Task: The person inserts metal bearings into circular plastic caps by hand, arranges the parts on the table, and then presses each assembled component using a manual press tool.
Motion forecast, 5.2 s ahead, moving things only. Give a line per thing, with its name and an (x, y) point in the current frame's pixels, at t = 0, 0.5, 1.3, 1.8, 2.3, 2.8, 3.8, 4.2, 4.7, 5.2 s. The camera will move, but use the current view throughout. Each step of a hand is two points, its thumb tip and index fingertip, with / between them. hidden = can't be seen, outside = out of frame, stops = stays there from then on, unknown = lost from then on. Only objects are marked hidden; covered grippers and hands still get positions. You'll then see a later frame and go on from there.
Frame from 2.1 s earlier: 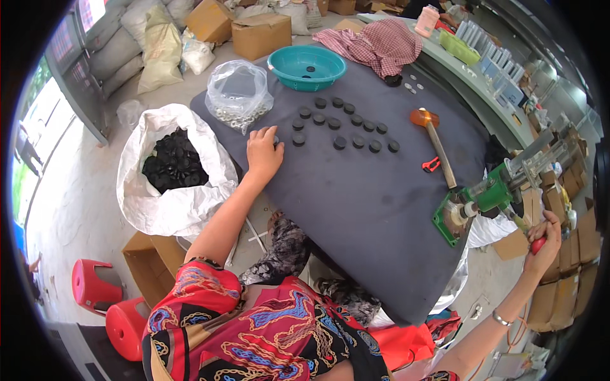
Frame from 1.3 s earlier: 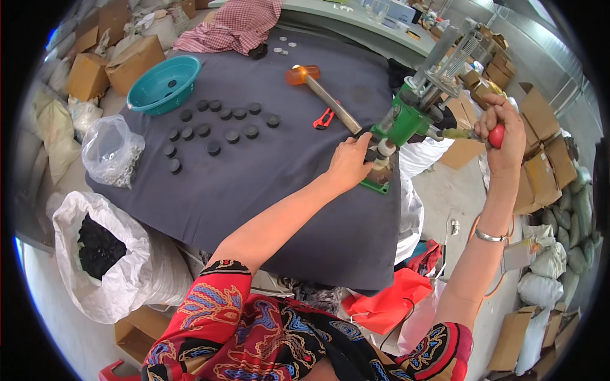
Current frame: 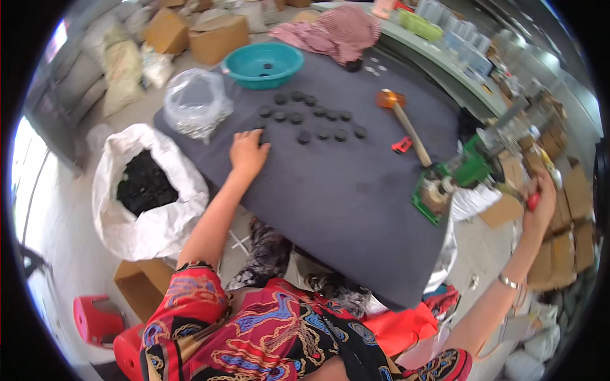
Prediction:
press lever with red knob: (533, 201) (529, 202) (517, 218) (488, 243) (531, 188) (533, 193) (481, 244) (530, 202) stops
round black plastic cap: (261, 141) (378, 166) (434, 182) hidden hidden hidden hidden hidden hidden hidden
round black plastic cap: (304, 137) (304, 137) (304, 137) (304, 137) (297, 137) (434, 183) hidden hidden hidden hidden
round black plastic cap: (259, 125) (259, 125) (259, 125) (259, 125) (259, 125) (259, 125) (259, 125) (257, 125) (341, 139) (437, 181)
left hand: (261, 145)/(256, 131) (381, 177)/(384, 149) (436, 195)/(436, 166) (342, 145)/(346, 132) (301, 143)/(301, 127) (426, 191)/(433, 172) (374, 163)/(378, 148) (257, 130)/(251, 116) (339, 151)/(337, 128) (431, 190)/(437, 166)
right hand: (538, 173)/(531, 163) (536, 177)/(528, 165) (527, 197)/(520, 185) (501, 224)/(496, 217) (538, 167)/(531, 156) (540, 171)/(531, 158) (493, 228)/(488, 222) (535, 176)/(528, 168) (540, 173)/(532, 161) (540, 175)/(532, 163)

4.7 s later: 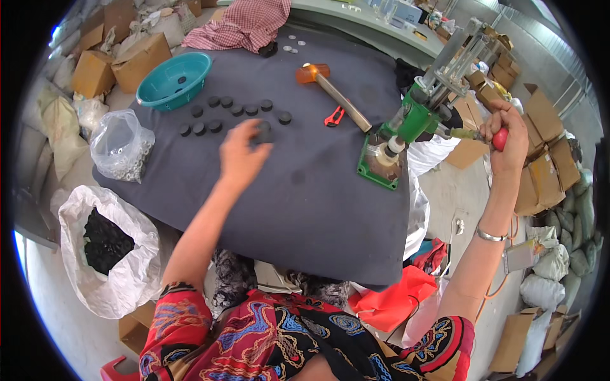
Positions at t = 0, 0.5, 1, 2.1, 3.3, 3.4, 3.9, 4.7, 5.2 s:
press lever with red knob: (500, 139) (500, 141) (438, 209) (507, 125) (446, 210) (451, 208) (496, 139) (499, 145) (499, 143)
round black plastic cap: (260, 134) (384, 146) (382, 146) hidden hidden hidden hidden hidden hidden
round black plastic cap: (184, 130) (184, 130) (184, 130) (250, 119) hidden hidden hidden hidden hidden
round black plastic cap: (198, 128) (198, 128) (198, 128) (198, 128) (198, 128) (198, 128) (198, 130) (382, 148) (385, 148)
left hand: (266, 147)/(257, 123) (381, 156)/(381, 130) (382, 155)/(374, 124) (259, 126)/(247, 98) (345, 148)/(343, 121) (306, 140)/(304, 122) (201, 136)/(196, 124) (380, 156)/(380, 132) (386, 157)/(384, 133)
right hand: (503, 112)/(490, 100) (503, 115)/(490, 102) (457, 188)/(449, 179) (507, 97)/(495, 88) (454, 195)/(448, 188) (462, 188)/(454, 181) (498, 108)/(487, 105) (501, 115)/(489, 107) (502, 115)/(489, 107)

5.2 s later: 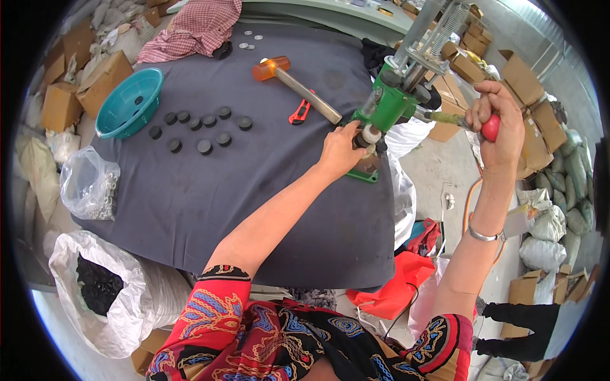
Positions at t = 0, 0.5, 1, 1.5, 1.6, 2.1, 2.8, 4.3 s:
press lever with red knob: (491, 128) (491, 128) (488, 133) (459, 178) (458, 193) (463, 187) (496, 106) (491, 67)
round black plastic cap: (360, 141) (362, 142) (360, 139) (355, 139) (346, 144) (353, 142) (363, 139) (311, 191)
left hand: (363, 150)/(358, 123) (367, 151)/(363, 124) (367, 149)/(363, 126) (363, 148)/(358, 121) (351, 150)/(349, 124) (327, 160)/(329, 140) (369, 150)/(360, 120) (304, 186)/(316, 144)
right hand: (493, 95)/(477, 86) (494, 97)/(478, 86) (493, 103)/(478, 91) (477, 148)/(463, 138) (476, 171)/(465, 159) (476, 154)/(466, 146) (496, 76)/(480, 68) (406, 138)/(403, 115)

